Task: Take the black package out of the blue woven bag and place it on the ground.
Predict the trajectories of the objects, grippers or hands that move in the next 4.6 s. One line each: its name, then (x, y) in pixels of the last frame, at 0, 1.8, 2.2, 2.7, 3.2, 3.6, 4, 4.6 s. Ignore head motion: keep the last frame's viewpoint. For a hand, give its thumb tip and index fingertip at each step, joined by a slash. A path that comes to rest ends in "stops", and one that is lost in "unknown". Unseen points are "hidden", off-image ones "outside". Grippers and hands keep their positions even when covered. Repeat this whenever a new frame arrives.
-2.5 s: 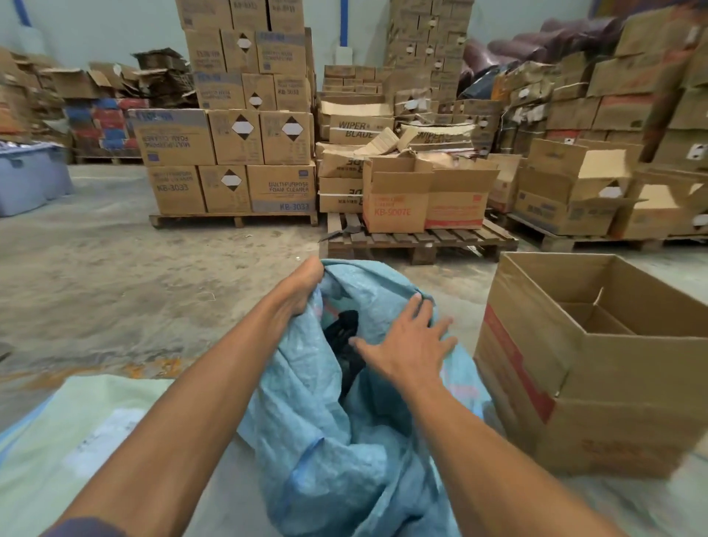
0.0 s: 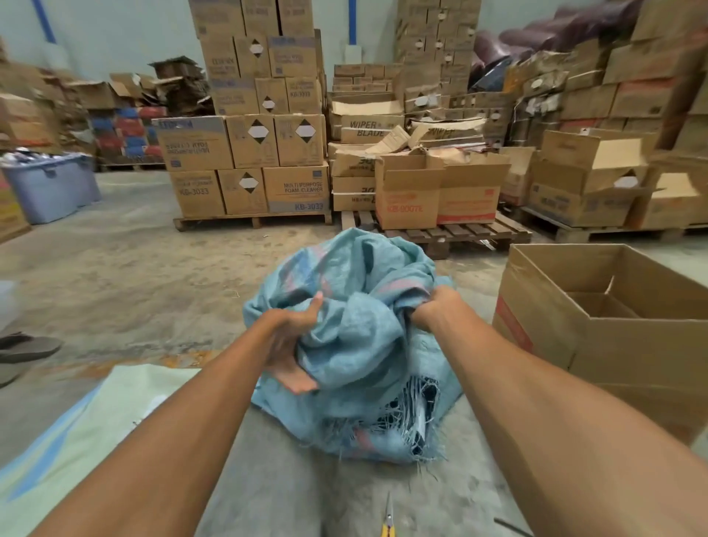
blue woven bag: (354, 349) (353, 330) (351, 338) (335, 379) (355, 384) (369, 369) (324, 396) (368, 407)
left hand: (332, 297)/(317, 366) (266, 305)/(269, 295) (289, 271)/(297, 288) (271, 312)/(267, 314) (343, 331)/(335, 315) (308, 290)/(317, 285) (291, 308)/(294, 325) (334, 319)/(332, 328)
right hand: (424, 290)/(412, 287) (452, 298)/(434, 298) (443, 294)/(484, 285) (359, 306)/(354, 311) (379, 287)/(374, 292) (365, 319)/(402, 301) (413, 330)/(413, 335) (407, 303)/(431, 298)

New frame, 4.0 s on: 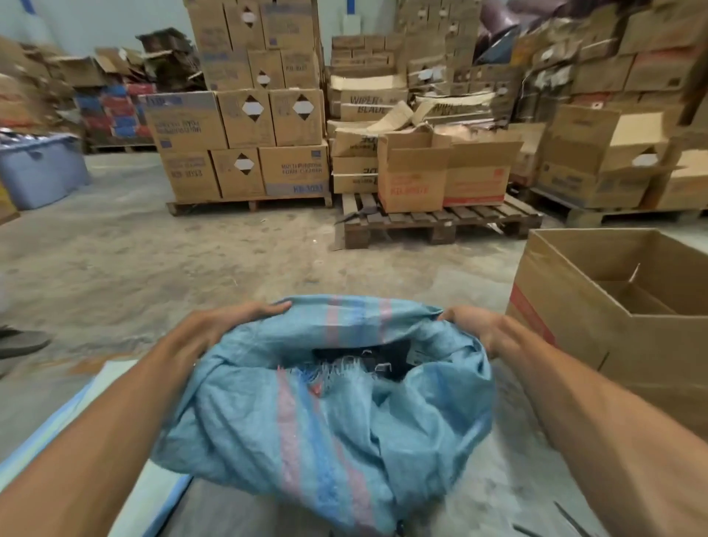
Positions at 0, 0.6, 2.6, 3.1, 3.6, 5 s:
blue woven bag: (332, 404) (380, 413) hidden (373, 408) (362, 384) (357, 419)
left hand: (294, 307)/(297, 324) (340, 316)/(338, 325) unknown
right hand: (429, 329)/(430, 335) (422, 300)/(448, 292) unknown

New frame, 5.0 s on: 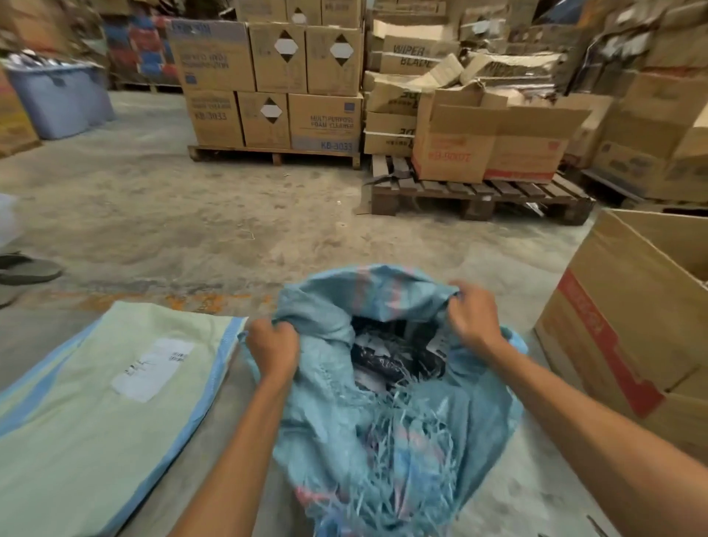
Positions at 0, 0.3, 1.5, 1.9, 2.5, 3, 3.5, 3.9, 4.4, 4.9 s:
blue woven bag: (382, 399) (378, 374) (394, 403) (397, 358) (386, 384) (408, 412) (391, 396) (387, 402) (399, 423) (433, 307)
left hand: (276, 332)/(286, 331) (270, 308)/(283, 335) (307, 411)/(282, 418) (264, 345)/(284, 332) (317, 370)/(231, 338) (327, 366)/(327, 365) (264, 317)/(271, 330) (296, 363)/(224, 346) (326, 377)/(313, 411) (331, 249)/(348, 256)
right hand: (458, 303)/(444, 302) (499, 318)/(495, 332) (492, 446)/(514, 448) (545, 398)/(513, 394) (497, 415)/(567, 361) (502, 338)/(504, 354) (504, 345)/(492, 366) (508, 367)/(578, 364) (508, 419)/(526, 424) (571, 264)/(534, 244)

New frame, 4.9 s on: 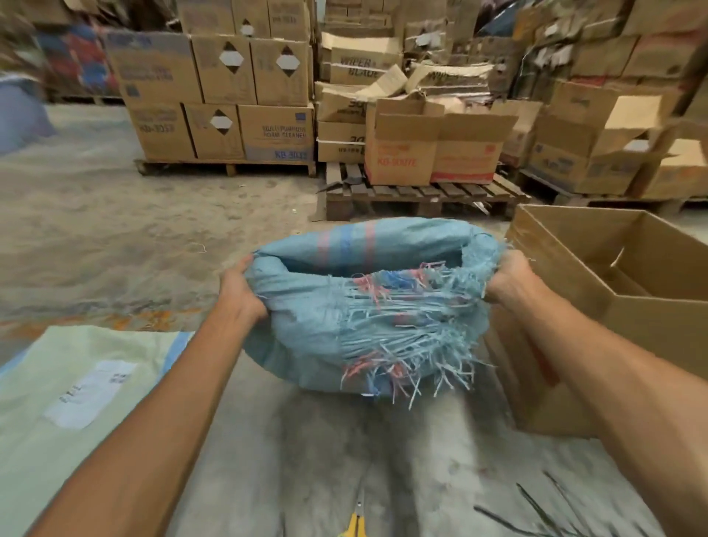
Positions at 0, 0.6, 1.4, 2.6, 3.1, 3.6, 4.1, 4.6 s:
blue woven bag: (371, 304) (377, 288) (365, 367) (369, 383) stops
black package with torn label: (318, 379) (318, 379) (318, 379) (318, 379) (356, 343) (371, 341) (381, 376) outside
black package with white label: (377, 379) (377, 379) (377, 379) (400, 326) (400, 314) (419, 330) (458, 308) (286, 394)
left hand: (261, 255)/(280, 260) (275, 224)/(285, 225) (373, 413)/(352, 423) (347, 325)/(331, 341) (351, 326)/(332, 332) (372, 323)/(346, 328) (383, 325)/(339, 317) (20, 388)/(13, 389)
right hand: (487, 256)/(454, 239) (504, 259)/(478, 248) (406, 392)/(407, 398) (409, 329)/(388, 312) (402, 328)/(401, 301) (430, 356)/(402, 340) (435, 294)/(420, 296) (308, 307)/(296, 322)

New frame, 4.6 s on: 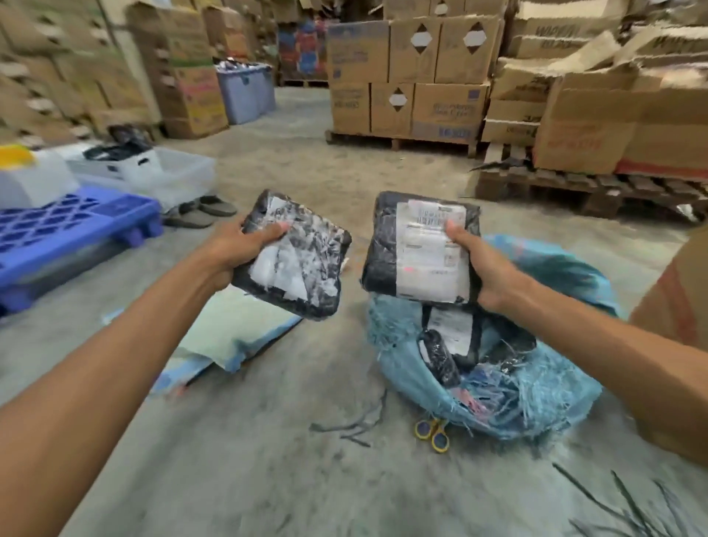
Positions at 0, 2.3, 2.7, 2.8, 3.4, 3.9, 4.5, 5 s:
black package with torn label: (293, 255) hidden hidden hidden hidden hidden hidden (177, 450)
black package with white label: (423, 248) hidden hidden hidden hidden hidden hidden (278, 451)
black package with white label: (451, 332) (443, 334) (449, 334) (445, 340) (489, 315) (549, 279) (549, 263) (428, 213)
black package with purple-marked label: hidden (462, 298) (466, 302) (465, 302) (458, 300) (450, 298) (492, 303) (312, 204)
left hand: (291, 223)/(285, 226) (449, 272)/(436, 271) (457, 283)/(447, 272) unknown
right hand: (444, 224)/(431, 238) (437, 318)/(456, 334) (437, 313)/(454, 336) (437, 320)/(454, 342) (473, 304)/(486, 284) (545, 274)/(544, 244) (532, 266)/(543, 234) (428, 188)/(430, 183)

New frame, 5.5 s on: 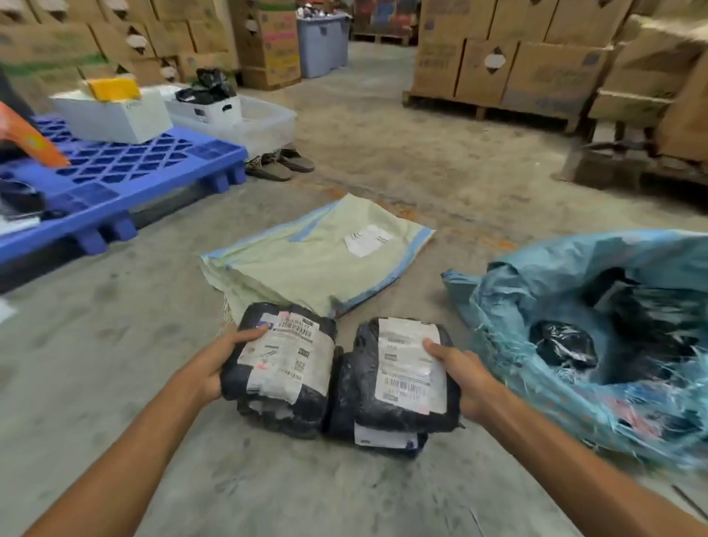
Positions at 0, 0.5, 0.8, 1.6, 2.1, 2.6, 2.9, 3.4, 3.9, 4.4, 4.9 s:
black package with white label: (406, 373) (378, 393) (378, 393) (378, 393) (378, 393) (378, 393) (378, 393) (378, 393) (378, 393) (378, 393) hidden
black package with purple-marked label: (281, 357) (284, 375) (284, 375) (284, 375) (284, 375) (284, 375) (284, 375) (284, 375) (284, 375) (284, 375) hidden
small shiny black package: (563, 344) (563, 344) (563, 344) (548, 338) (545, 342) (603, 296) (539, 289) (412, 498) (403, 516) hidden hidden
small shiny black package: hidden hidden hidden (507, 285) (495, 294) (542, 305) (478, 306) (342, 511) (343, 536) (455, 487) hidden
left hand: (274, 339)/(276, 345) (317, 316)/(292, 297) (586, 298)/(565, 308) (513, 294)/(497, 291) (498, 307)/(492, 290) (561, 328)/(540, 288) (494, 340)/(469, 282) outside/(333, 487) outside/(343, 490) (628, 363)/(599, 338) (631, 345)/(609, 350)
right hand: (421, 348)/(420, 359) (420, 336)/(431, 335) (607, 282)/(609, 296) (553, 355)/(548, 316) (549, 362)/(542, 317) (590, 318)/(587, 272) (532, 319)/(524, 261) outside/(408, 462) outside/(395, 465) (656, 332)/(640, 323) (655, 317)/(642, 309)

